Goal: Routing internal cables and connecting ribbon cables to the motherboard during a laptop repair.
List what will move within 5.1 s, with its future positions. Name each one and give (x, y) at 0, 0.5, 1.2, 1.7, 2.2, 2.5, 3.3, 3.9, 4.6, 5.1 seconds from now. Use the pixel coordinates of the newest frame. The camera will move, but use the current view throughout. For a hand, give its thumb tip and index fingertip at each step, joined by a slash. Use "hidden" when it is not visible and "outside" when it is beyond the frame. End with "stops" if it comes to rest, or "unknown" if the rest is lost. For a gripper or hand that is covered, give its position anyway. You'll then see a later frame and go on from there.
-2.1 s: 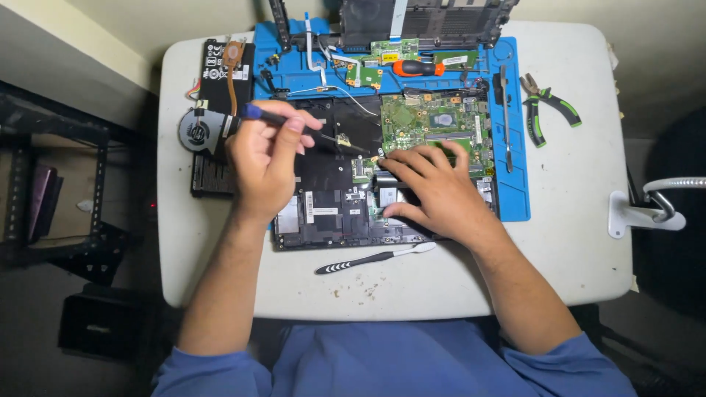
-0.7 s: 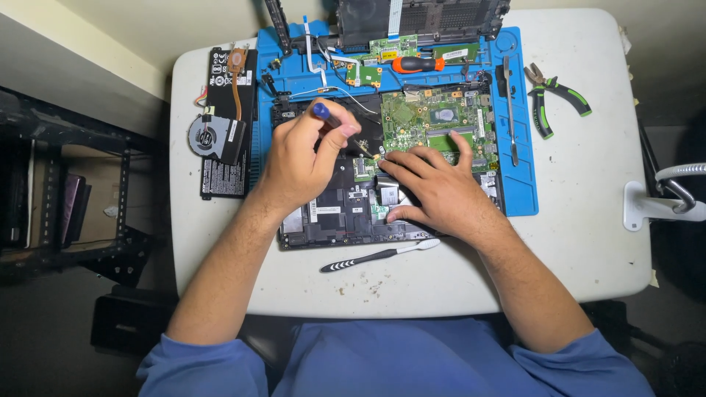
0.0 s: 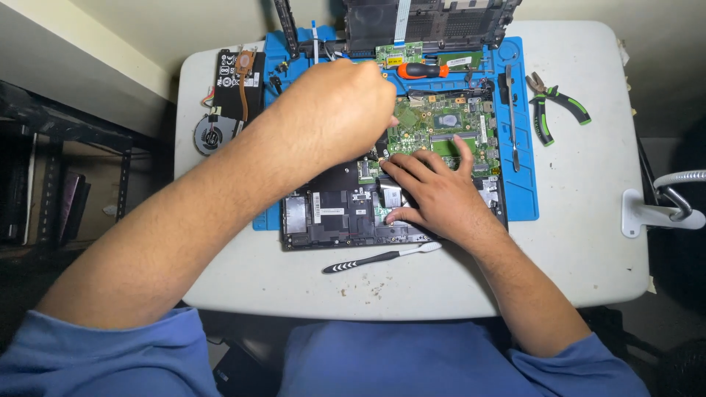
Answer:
left hand: (397, 125)/(363, 122) (359, 113)/(356, 132) (367, 117)/(364, 131) (370, 120)/(358, 127) (382, 133)/(360, 130) (376, 119)/(354, 121) (350, 153)/(352, 164) (363, 164)/(360, 164) (346, 155)/(347, 167) (350, 158)/(352, 172)
right hand: (384, 220)/(384, 161) (384, 227)/(385, 162) (386, 232)/(385, 176) (390, 242)/(383, 188) (392, 243)/(383, 190) (390, 243)/(383, 187) (422, 155)/(429, 140) (427, 150)/(423, 146) (473, 130)/(462, 132) (466, 128)/(456, 132)

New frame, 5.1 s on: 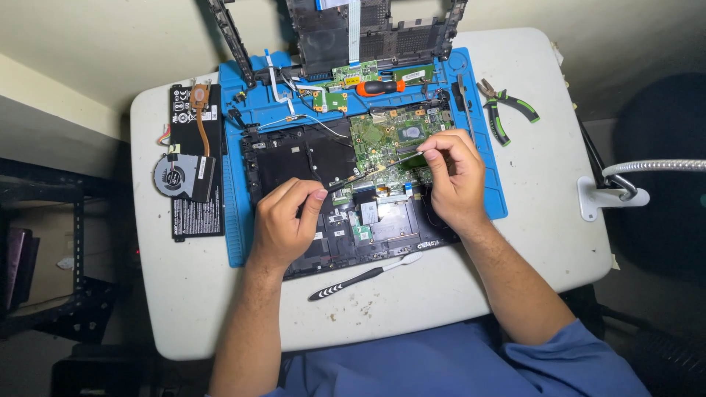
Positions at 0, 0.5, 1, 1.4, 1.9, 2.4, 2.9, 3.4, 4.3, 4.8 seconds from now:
blue-capped precision screwdriver: (355, 178) (353, 177) (359, 174) (380, 165) (454, 121) (472, 108) (474, 115) (474, 117) (456, 154) hidden
left hand: (321, 187)/(325, 199) (323, 187)/(322, 191) (333, 184)/(329, 181) (369, 170)/(362, 165) (460, 110)/(455, 108) (487, 96)/(469, 102) (492, 102)/(472, 106) (494, 104)/(473, 109) (463, 104)/(465, 117) (469, 109)/(467, 121)
right hand: (430, 145)/(421, 149) (422, 146)/(417, 149) (453, 136)/(438, 126) (440, 149)/(440, 143) (453, 161)/(461, 126) (453, 167)/(461, 129) (447, 165)/(460, 128) (447, 164)/(458, 125) (459, 163)/(464, 125) (455, 167)/(468, 120)

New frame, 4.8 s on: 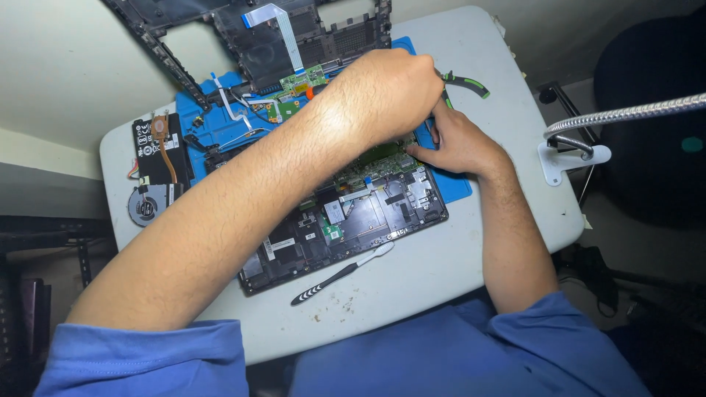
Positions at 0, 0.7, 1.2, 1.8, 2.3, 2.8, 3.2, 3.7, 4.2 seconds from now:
left hand: (407, 94)/(409, 106) (412, 94)/(414, 106) (425, 95)/(431, 101) (431, 106)/(440, 116) (415, 96)/(413, 111) (421, 111)/(429, 114) (410, 102)/(409, 108) (423, 113)/(424, 113) (416, 117)/(417, 113)
right hand: (410, 152)/(416, 104) (411, 152)/(420, 106) (414, 149)/(431, 131) (414, 144)/(420, 125) (413, 150)/(429, 126) (415, 151)/(433, 135) (417, 145)/(421, 134) (419, 119)/(428, 123) (414, 103)/(415, 112)

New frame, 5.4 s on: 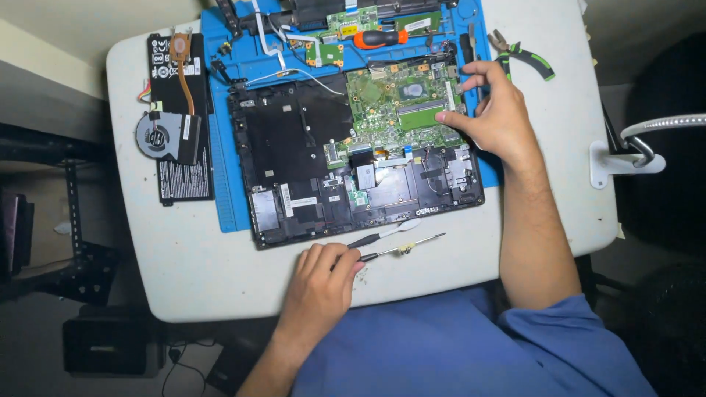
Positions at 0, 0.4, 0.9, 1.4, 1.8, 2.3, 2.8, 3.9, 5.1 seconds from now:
left hand: (360, 265)/(358, 255) (352, 269)/(349, 259) (359, 262)/(357, 253) (338, 240)/(337, 240) (335, 239)/(335, 240) (336, 239)/(336, 240) (335, 239)/(336, 239) (337, 236)/(336, 238) (292, 265)/(293, 259)
right hand: (438, 116)/(465, 72) (451, 111)/(467, 74) (452, 113)/(469, 72) (441, 152)/(441, 133) (440, 151)/(442, 143) (432, 153)/(434, 148) (434, 151)/(437, 147) (430, 154)/(429, 145) (449, 157)/(484, 160)

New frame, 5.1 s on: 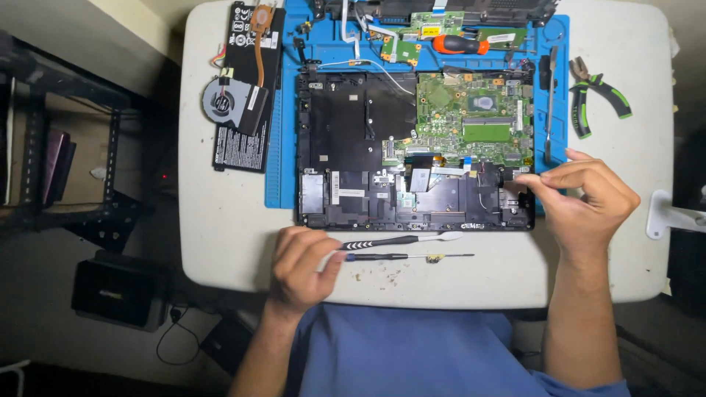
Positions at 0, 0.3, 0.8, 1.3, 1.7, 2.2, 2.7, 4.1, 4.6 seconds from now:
black and white toothbrush: (399, 240) (403, 240) (397, 253) (282, 262) (307, 274) (286, 263) (269, 257) (453, 233) (460, 222)
left hand: (341, 252)/(339, 247) (375, 241)/(387, 238) (383, 253)/(381, 243) (261, 289)/(281, 255) (289, 294)/(304, 265) (278, 284)/(281, 255) (260, 283)/(260, 252) (445, 236)/(477, 232) (453, 228)/(483, 222)
right hand: (512, 176)/(549, 185) (546, 162)/(543, 159) (548, 166)/(555, 174) (541, 188)/(548, 207) (506, 177)/(528, 179) (497, 179)/(507, 163) (502, 177)/(505, 167) (498, 246)/(524, 161) (499, 242)/(526, 160)

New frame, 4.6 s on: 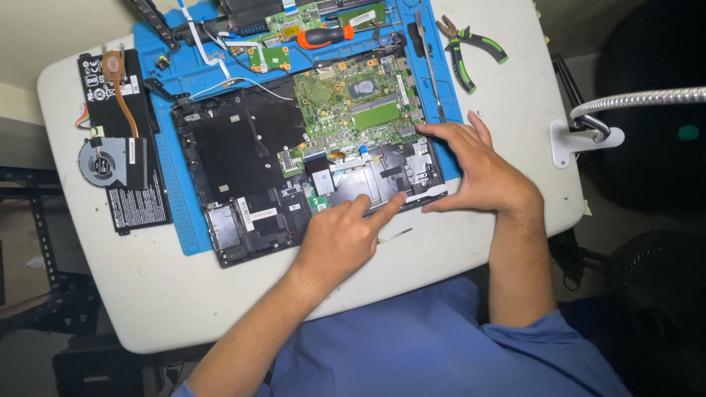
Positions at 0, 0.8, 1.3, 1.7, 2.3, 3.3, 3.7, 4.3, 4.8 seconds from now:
black and white toothbrush: (386, 206) (390, 203) (384, 214) (338, 259) (358, 273) (354, 270) (355, 269) (349, 271) (343, 273)
left hand: (370, 218)/(397, 203) (375, 213)/(403, 198) (367, 225)/(395, 208) (323, 264)/(344, 245) (346, 278)/(356, 266) (348, 276)/(344, 262) (345, 275)/(341, 260) (329, 269)/(327, 257) (317, 188)/(317, 164)
right hand: (422, 216)/(419, 130) (421, 215)/(420, 129) (422, 216)/(421, 129) (426, 216)/(419, 130) (424, 209)/(416, 137) (420, 204)/(419, 129) (423, 202)/(420, 126) (424, 203)/(420, 125) (412, 197)/(415, 125)

